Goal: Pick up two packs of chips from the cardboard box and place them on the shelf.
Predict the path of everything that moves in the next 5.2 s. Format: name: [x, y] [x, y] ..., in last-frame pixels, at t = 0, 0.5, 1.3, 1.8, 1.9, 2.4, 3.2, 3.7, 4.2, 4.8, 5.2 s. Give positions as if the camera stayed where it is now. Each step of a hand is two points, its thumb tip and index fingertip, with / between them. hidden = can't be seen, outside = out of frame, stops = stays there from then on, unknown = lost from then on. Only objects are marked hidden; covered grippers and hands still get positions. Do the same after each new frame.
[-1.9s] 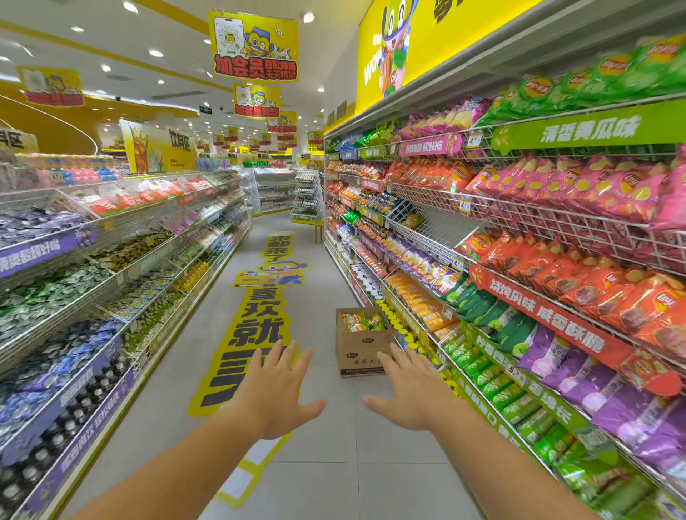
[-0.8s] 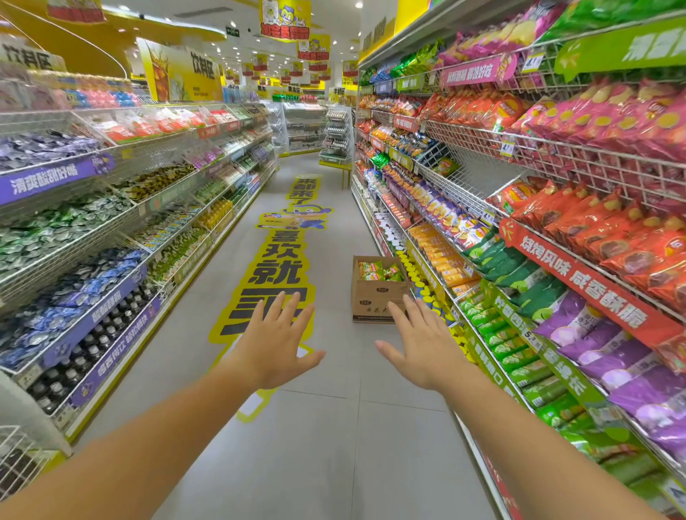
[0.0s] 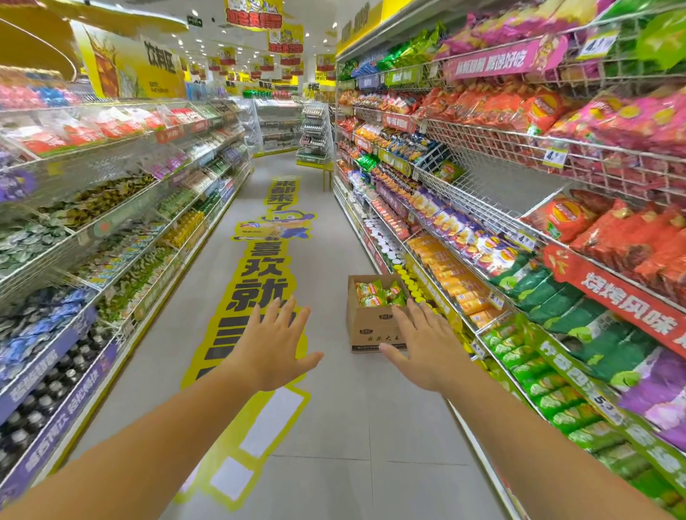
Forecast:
green Lay's cucumber chip bag: [371, 301] [371, 301] [371, 301] [371, 301] [371, 301] [371, 301] [371, 301] [371, 301] [367, 298] [369, 290] [378, 269]
green Lay's cucumber chip bag: [396, 298] [396, 298] [396, 298] [396, 298] [396, 298] [396, 298] [396, 298] [396, 298] [372, 310] [374, 302] [383, 285]
left hand: [323, 347]/[308, 299] [347, 269]/[333, 243] [324, 208]/[317, 192] [341, 191]/[339, 180] [348, 189]/[345, 178] [376, 197]/[378, 190] [386, 239]/[400, 233] [367, 273]/[378, 273] [369, 289]/[369, 288] [372, 283]/[371, 285] [379, 262]/[380, 263]
right hand: [383, 335]/[396, 297] [381, 262]/[389, 241] [347, 206]/[355, 194] [358, 193]/[367, 184] [362, 192]/[371, 184] [389, 204]/[399, 200] [395, 245]/[409, 249] [375, 283]/[386, 293] [372, 302]/[375, 312] [374, 290]/[376, 301] [382, 274]/[387, 279]

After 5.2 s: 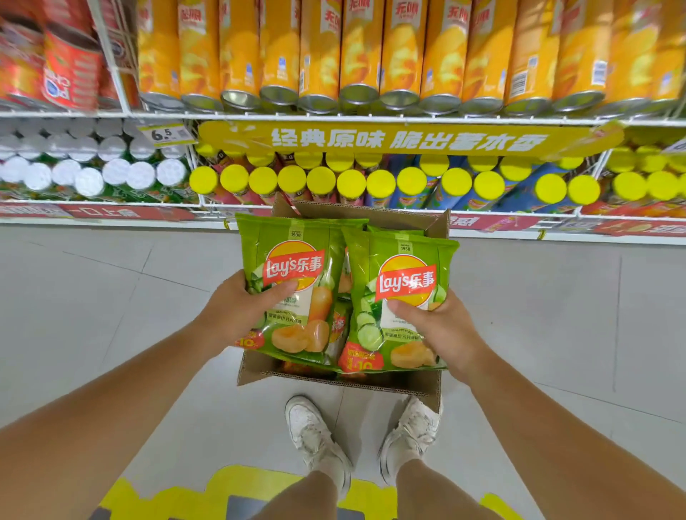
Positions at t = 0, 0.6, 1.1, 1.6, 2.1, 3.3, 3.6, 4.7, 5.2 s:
green Lay's cucumber chip bag: [294, 287] [114, 116] hidden hidden hidden hidden hidden hidden hidden
green Lay's cucumber chip bag: [398, 300] [465, 96] hidden hidden hidden hidden hidden hidden hidden
right hand: [387, 303]/[400, 284] outside unknown

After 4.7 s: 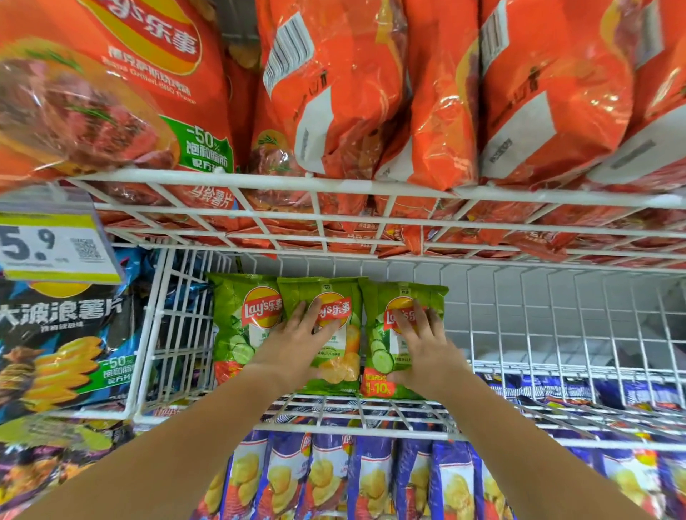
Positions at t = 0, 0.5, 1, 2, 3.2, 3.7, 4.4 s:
left hand: [326, 368]/[340, 311] [340, 375]/[344, 312] [351, 408]/[347, 333] outside outside outside outside
right hand: [383, 374]/[396, 304] [382, 370]/[398, 308] [392, 395]/[404, 333] outside outside outside outside

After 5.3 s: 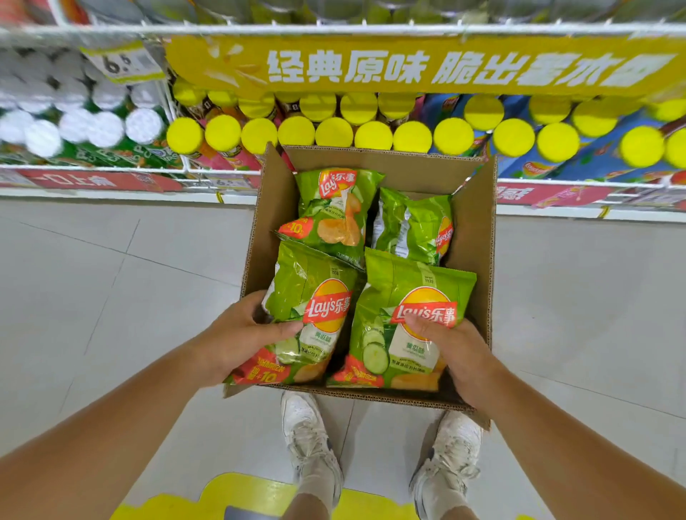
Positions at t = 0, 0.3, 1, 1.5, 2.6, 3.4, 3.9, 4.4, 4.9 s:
green Lay's cucumber chip bag: [303, 314] [281, 302] hidden hidden hidden hidden hidden hidden hidden
green Lay's cucumber chip bag: [406, 322] [435, 303] hidden hidden hidden hidden hidden hidden hidden
left hand: [306, 324]/[297, 299] [272, 317]/[272, 287] unknown
right hand: [405, 318]/[407, 307] [433, 299]/[430, 283] unknown

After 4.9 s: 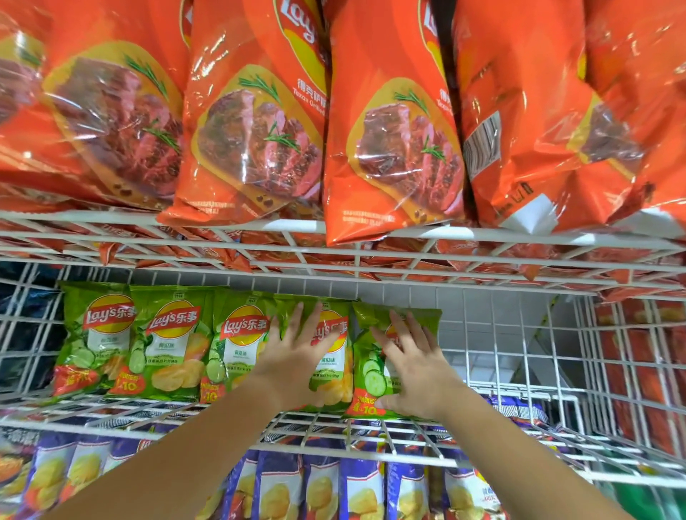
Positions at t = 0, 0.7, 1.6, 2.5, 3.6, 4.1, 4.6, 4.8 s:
left hand: [337, 397]/[341, 319] [328, 396]/[335, 324] [225, 519]/[236, 418] outside outside outside outside outside
right hand: [371, 399]/[374, 320] [369, 391]/[370, 315] [298, 478]/[329, 410] outside outside outside outside outside

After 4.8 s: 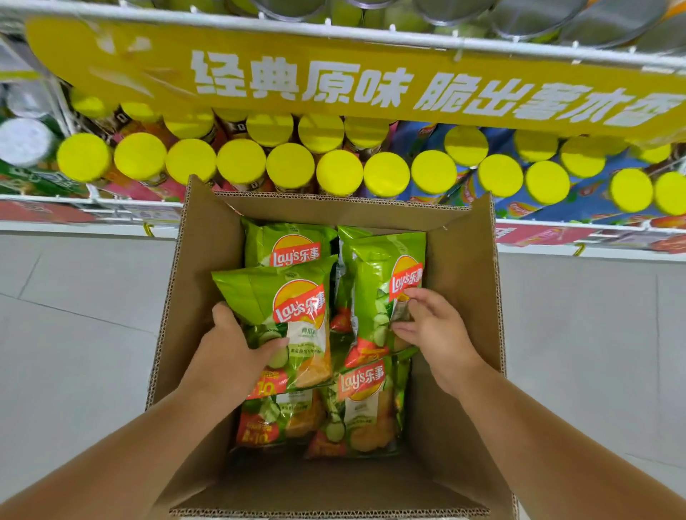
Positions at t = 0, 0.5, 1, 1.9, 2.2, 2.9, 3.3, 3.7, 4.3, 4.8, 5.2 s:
green Lay's cucumber chip bag: [384, 296] [376, 298] [380, 311] hidden hidden hidden hidden hidden hidden hidden hidden
left hand: [283, 338]/[242, 322] [270, 332]/[250, 309] [270, 336]/[262, 307] unknown
right hand: [408, 306]/[407, 296] [366, 310]/[394, 296] [378, 316]/[393, 304] unknown

